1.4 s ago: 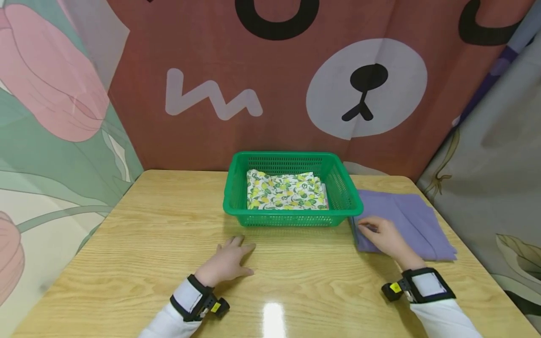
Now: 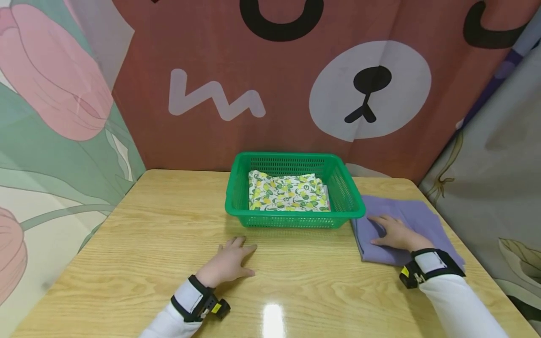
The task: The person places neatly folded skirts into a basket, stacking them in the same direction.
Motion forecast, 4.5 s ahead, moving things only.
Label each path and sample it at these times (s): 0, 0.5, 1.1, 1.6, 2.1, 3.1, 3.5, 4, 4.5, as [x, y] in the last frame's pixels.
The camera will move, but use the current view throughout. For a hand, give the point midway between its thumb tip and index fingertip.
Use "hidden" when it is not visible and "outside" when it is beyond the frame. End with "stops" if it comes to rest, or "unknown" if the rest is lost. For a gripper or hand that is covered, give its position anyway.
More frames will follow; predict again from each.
folded purple skirt: [406, 231] [409, 246] [408, 263] [404, 268] [393, 274] [358, 275] [344, 273] [333, 273] [322, 273]
right hand: [374, 231] [378, 246] [373, 265] [367, 268] [353, 273] [315, 274] [302, 274] [290, 273] [279, 270]

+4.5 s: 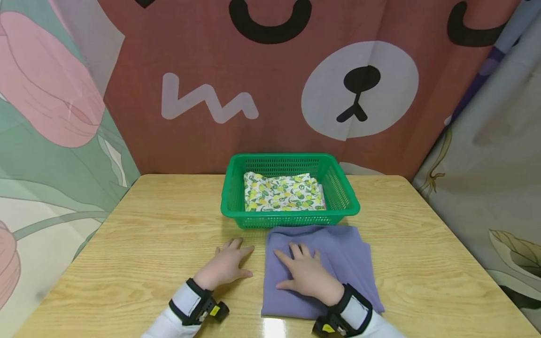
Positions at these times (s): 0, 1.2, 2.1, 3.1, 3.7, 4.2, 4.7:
folded purple skirt: [320, 271] [312, 275] [312, 275] [304, 277] [296, 277] stops
left hand: [255, 262] [255, 263] [259, 245] [269, 255] [269, 256] [267, 253] [271, 251]
right hand: [277, 270] [308, 259] [368, 252] [338, 253] [328, 255] stops

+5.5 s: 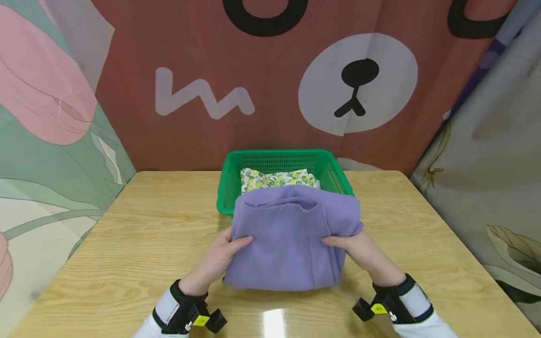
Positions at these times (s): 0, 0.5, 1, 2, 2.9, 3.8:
folded purple skirt: [291, 238] [289, 190] [285, 178] [281, 177] [277, 183] hidden
left hand: [256, 230] [243, 201] [245, 189] [252, 176] [250, 180] unknown
right hand: [327, 227] [328, 187] [319, 170] [313, 177] [310, 183] unknown

